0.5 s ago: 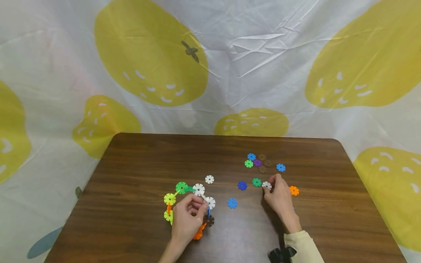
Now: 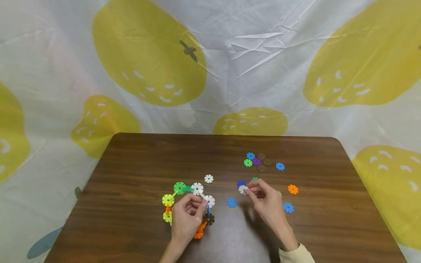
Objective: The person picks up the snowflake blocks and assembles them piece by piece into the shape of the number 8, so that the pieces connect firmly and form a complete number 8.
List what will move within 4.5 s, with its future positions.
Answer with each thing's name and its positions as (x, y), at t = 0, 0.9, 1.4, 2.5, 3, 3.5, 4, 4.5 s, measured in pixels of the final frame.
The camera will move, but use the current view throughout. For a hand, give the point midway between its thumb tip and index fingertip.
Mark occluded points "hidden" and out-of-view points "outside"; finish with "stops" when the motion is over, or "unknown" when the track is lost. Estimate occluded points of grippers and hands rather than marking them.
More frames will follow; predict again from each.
multicolored snowflake block ring assembly: (185, 205) (194, 207) (193, 207) (184, 204) stops
white snowflake block: (243, 190) (219, 200) (216, 201) (210, 195) (212, 198) (214, 202) (212, 202) (215, 204)
blue snowflake block: (232, 203) (232, 203) hidden (231, 203) (219, 189) (217, 192) (215, 194) (217, 197)
left hand: (209, 199) (216, 206) (213, 207) (208, 202) (209, 204) stops
right hand: (247, 186) (224, 192) (220, 195) (232, 199) (224, 184) (222, 186) (220, 188) (221, 190)

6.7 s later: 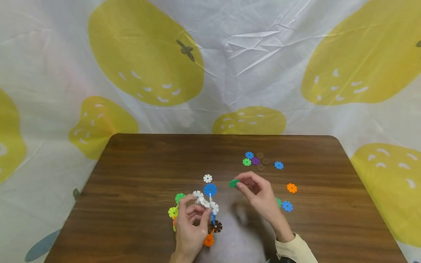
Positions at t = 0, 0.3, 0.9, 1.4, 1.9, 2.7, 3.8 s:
multicolored snowflake block ring assembly: hidden (200, 215) (200, 216) (205, 217) (214, 224) (214, 234) (204, 235)
white snowflake block: hidden (214, 200) (214, 201) (217, 203) (220, 203) (219, 211) (204, 216)
blue snowflake block: hidden (214, 192) (215, 193) (217, 195) (220, 195) (216, 203) (199, 208)
dark green snowflake block: hidden (225, 185) (222, 186) (223, 188) (223, 188) (218, 193) (198, 198)

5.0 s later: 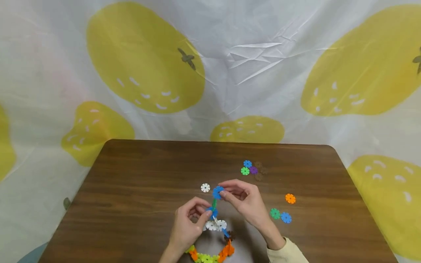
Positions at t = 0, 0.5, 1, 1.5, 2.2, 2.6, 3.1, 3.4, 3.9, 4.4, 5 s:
multicolored snowflake block ring assembly: (212, 240) (214, 240) (211, 241) (211, 243) (211, 245) (212, 247) (214, 249) (214, 248) stops
blue snowflake block: (213, 213) (215, 214) (214, 215) (215, 216) (214, 219) (215, 221) (215, 222) (210, 224) (201, 224) stops
dark green snowflake block: (214, 204) (217, 205) (215, 205) (216, 207) (216, 210) (216, 212) (214, 213) (211, 215) (201, 216) stops
blue snowflake block: (218, 193) (220, 194) (219, 194) (219, 197) (218, 200) (217, 202) (215, 204) (210, 205) (200, 206) stops
blue snowflake block: (247, 164) (247, 164) (247, 164) (247, 164) (247, 164) (247, 164) (247, 164) (247, 164) (247, 164) (246, 164) (228, 175)
left hand: (215, 206) (217, 207) (215, 207) (216, 209) (215, 211) (215, 212) (215, 211) (212, 203) (204, 200) stops
right hand: (223, 187) (223, 188) (224, 188) (222, 190) (222, 195) (222, 197) (220, 196) (216, 199) (240, 163) (248, 161) (232, 170)

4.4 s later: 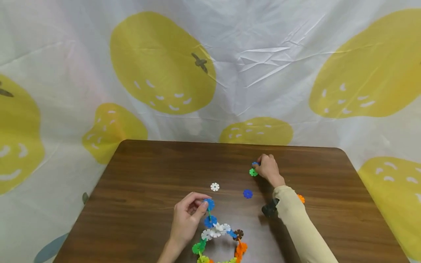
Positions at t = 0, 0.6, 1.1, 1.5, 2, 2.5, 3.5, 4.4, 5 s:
blue snowflake block: (210, 221) (213, 222) (214, 223) (215, 225) (212, 228) (206, 227) (210, 226) (212, 227) (210, 230)
dark green snowflake block: (210, 213) (212, 214) (214, 214) (214, 217) (212, 219) (205, 218) (210, 217) (211, 220) (210, 223)
blue snowflake block: (209, 205) (212, 205) (214, 206) (215, 208) (213, 210) (206, 209) (211, 209) (214, 212) (213, 213)
blue snowflake block: (255, 164) (238, 173) (227, 195) (221, 201) (217, 204) (212, 201) (217, 201) (220, 205) (219, 207)
light green snowflake block: (253, 172) (253, 172) (253, 172) (253, 172) (253, 172) (253, 174) (243, 183) (226, 198) (223, 199)
right hand: (257, 162) (242, 169) (232, 190) (228, 195) (223, 196) (251, 172) (246, 179) (232, 192) (228, 193)

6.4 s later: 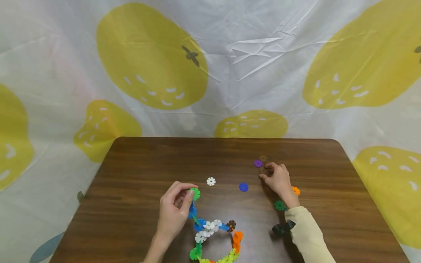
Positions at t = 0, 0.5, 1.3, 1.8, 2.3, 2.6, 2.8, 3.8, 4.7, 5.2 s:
multicolored snowflake block ring assembly: (213, 234) (213, 233) (216, 234) (216, 238) stops
blue snowflake block: (200, 225) (200, 224) (204, 225) (204, 227) (206, 235) stops
dark green snowflake block: (196, 220) (196, 219) (201, 220) (200, 222) (202, 228) stops
blue snowflake block: (193, 213) (192, 213) (198, 212) (197, 214) (201, 220) (198, 221) (196, 221) (199, 222) stops
blue snowflake block: (193, 206) (193, 205) (199, 205) (199, 207) (201, 215) (198, 215) (197, 215) (200, 216) (199, 213) hidden
light green snowflake block: (195, 194) (196, 194) (203, 195) (202, 196) (204, 202) (202, 204) (201, 205) (204, 205) stops
brown snowflake block: (263, 171) (258, 176) (217, 186) (208, 193) (208, 196) (207, 198) (205, 199) (208, 200) stops
brown snowflake block: (268, 164) (268, 164) (268, 164) (268, 164) (268, 164) (268, 164) (268, 165) (267, 166) (226, 188) (219, 193)
left hand: (199, 186) (199, 186) (204, 188) (204, 190) (208, 194) (206, 194) (205, 194) (208, 195) stops
right hand: (263, 168) (261, 171) (224, 181) (217, 187) (217, 190) (234, 175) (255, 165) (267, 167) (232, 182) (224, 185)

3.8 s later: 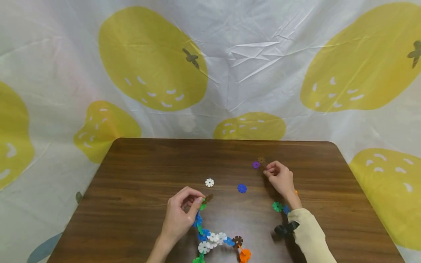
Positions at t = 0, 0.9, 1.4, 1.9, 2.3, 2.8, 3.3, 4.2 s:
dark green snowflake block: (200, 229) (200, 226) (200, 229) (202, 232) (203, 234) (204, 236) (200, 230) (191, 236)
blue snowflake block: (198, 221) (199, 218) (199, 221) (201, 223) (202, 225) (203, 228) (198, 224) (183, 231)
blue snowflake block: (199, 216) (199, 213) hidden hidden hidden hidden hidden (185, 225)
light green snowflake block: (203, 205) (202, 204) (204, 206) (205, 210) (204, 211) (204, 214) (194, 205) (185, 215)
brown snowflake block: (265, 167) (225, 188) (218, 193) (219, 196) (219, 196) (216, 199) (213, 195) (193, 197)
left hand: (207, 195) (207, 193) (208, 196) (210, 198) (209, 198) (208, 200) (213, 190) (197, 190)
right hand: (265, 168) (231, 182) (223, 185) (224, 191) (224, 191) (222, 194) (218, 191) (215, 178)

